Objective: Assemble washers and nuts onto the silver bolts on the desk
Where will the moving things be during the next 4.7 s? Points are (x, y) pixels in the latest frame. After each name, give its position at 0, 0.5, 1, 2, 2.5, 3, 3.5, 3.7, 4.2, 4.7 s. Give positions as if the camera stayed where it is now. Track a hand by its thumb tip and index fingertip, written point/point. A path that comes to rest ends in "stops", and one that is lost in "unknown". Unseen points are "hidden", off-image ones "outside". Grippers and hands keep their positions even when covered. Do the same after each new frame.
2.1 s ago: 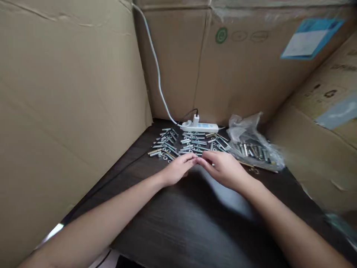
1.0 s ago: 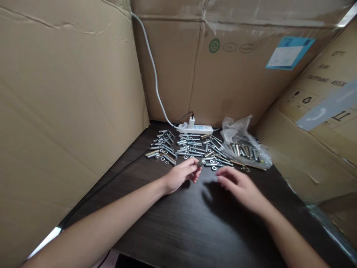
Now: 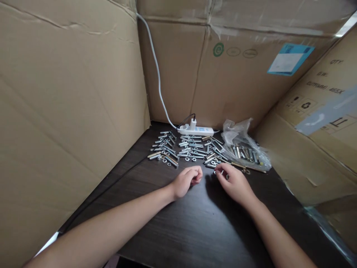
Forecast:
silver bolt with sleeve: (199, 176) (201, 179) (202, 179) (239, 166) (228, 174) (224, 173) (215, 183) (219, 179) (212, 181) (211, 181)
flat silver washer: hidden (196, 168) (196, 168) (196, 168) (196, 168) (196, 168) (199, 177) (197, 177) (208, 178) (209, 180)
silver hex nut: hidden hidden hidden hidden (216, 171) (216, 171) (207, 179) stops
left hand: (199, 175)/(197, 180) (207, 181)/(206, 189) (209, 179)/(219, 175) (221, 177)/(219, 171) (214, 173)/(214, 172) (193, 166)/(195, 166) (198, 178)/(198, 176) (198, 178)/(196, 176) (207, 176)/(207, 176) (208, 177)/(207, 179)
right hand: (219, 172)/(217, 174) (225, 172)/(222, 173) (207, 186)/(204, 180) (234, 165)/(238, 174) (225, 175)/(221, 179) (224, 176)/(217, 174) (216, 186)/(207, 182) (219, 182)/(211, 178) (212, 184)/(211, 189) (208, 184)/(209, 190)

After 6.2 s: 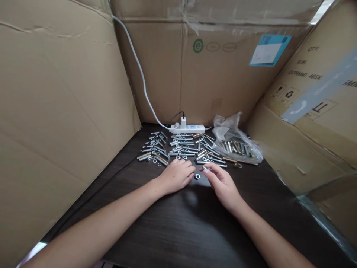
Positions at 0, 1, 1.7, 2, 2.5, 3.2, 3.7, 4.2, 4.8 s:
silver bolt with sleeve: (206, 170) (201, 172) (206, 168) (204, 170) (200, 171) (199, 175) (200, 176) stops
silver hex nut: (197, 176) (197, 176) (198, 176) (193, 163) (197, 170) (195, 173) stops
left hand: (194, 176)/(192, 176) (196, 176)/(199, 174) (199, 180)/(197, 176) (194, 163)/(194, 163) (195, 173)/(203, 167) (190, 176)/(196, 166) (192, 177)/(196, 175) stops
right hand: (204, 171)/(201, 171) (200, 172)/(198, 178) (203, 168)/(203, 169) (201, 171)/(201, 172) (201, 171)/(200, 176) (197, 178)/(196, 178) (197, 179)/(195, 178) (197, 179)/(196, 179) (197, 180)/(197, 180)

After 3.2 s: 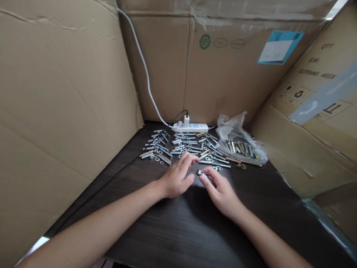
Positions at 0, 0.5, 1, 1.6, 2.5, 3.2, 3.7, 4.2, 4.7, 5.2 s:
silver bolt with sleeve: (203, 175) (203, 176) (205, 177) (205, 177) (206, 179) (205, 179) (205, 178) (206, 180) (201, 170) (247, 146)
left hand: (194, 175)/(199, 166) (196, 176)/(199, 174) (197, 176)/(199, 174) (195, 175)/(198, 173) (200, 176)/(197, 179) (195, 178)/(201, 177) (199, 181)/(202, 177) (201, 181)/(201, 180) (195, 171)/(194, 171) (192, 173)/(196, 176)
right hand: (201, 177)/(199, 177) (200, 178)/(198, 178) (200, 179)/(199, 178) (201, 179)/(201, 180) (200, 182)/(200, 182) (202, 183)/(201, 184) (204, 182)/(204, 187) (203, 183)/(206, 189) (207, 175)/(205, 173) (244, 145)/(247, 148)

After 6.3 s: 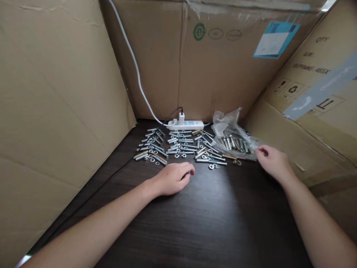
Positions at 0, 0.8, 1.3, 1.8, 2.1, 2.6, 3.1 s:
small metal ring washer: hidden hidden hidden hidden hidden (258, 170) (207, 190)
left hand: (188, 175)/(193, 177) (189, 176)/(194, 178) (189, 177)/(194, 178) (190, 177)/(194, 178) (189, 178)/(193, 179) (190, 178)/(194, 179) (207, 194)/(207, 194)
right hand: (257, 152)/(255, 153) (253, 163)/(258, 165) (254, 164)/(259, 165) (256, 164)/(262, 168) (256, 165)/(261, 167) (255, 167)/(255, 169) (209, 191)/(211, 192)

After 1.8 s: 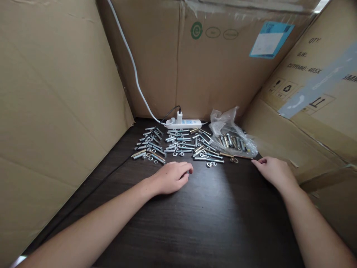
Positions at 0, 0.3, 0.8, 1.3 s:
small metal ring washer: hidden hidden (254, 167) (205, 187)
left hand: (188, 175)/(192, 176) (187, 176)/(191, 177) (188, 176)/(193, 177) (205, 191)/(205, 191)
right hand: (253, 161)/(258, 166) (252, 163)/(257, 165) (251, 165)/(252, 167) (207, 188)/(209, 189)

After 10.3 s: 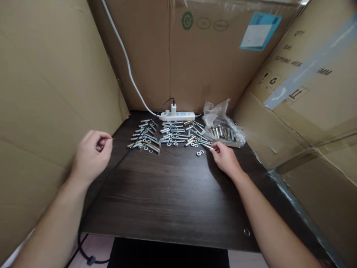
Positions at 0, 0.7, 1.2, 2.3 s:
right hand: (211, 150)/(210, 149) (209, 146)/(207, 145) (209, 145)/(207, 145) (213, 141)/(211, 142)

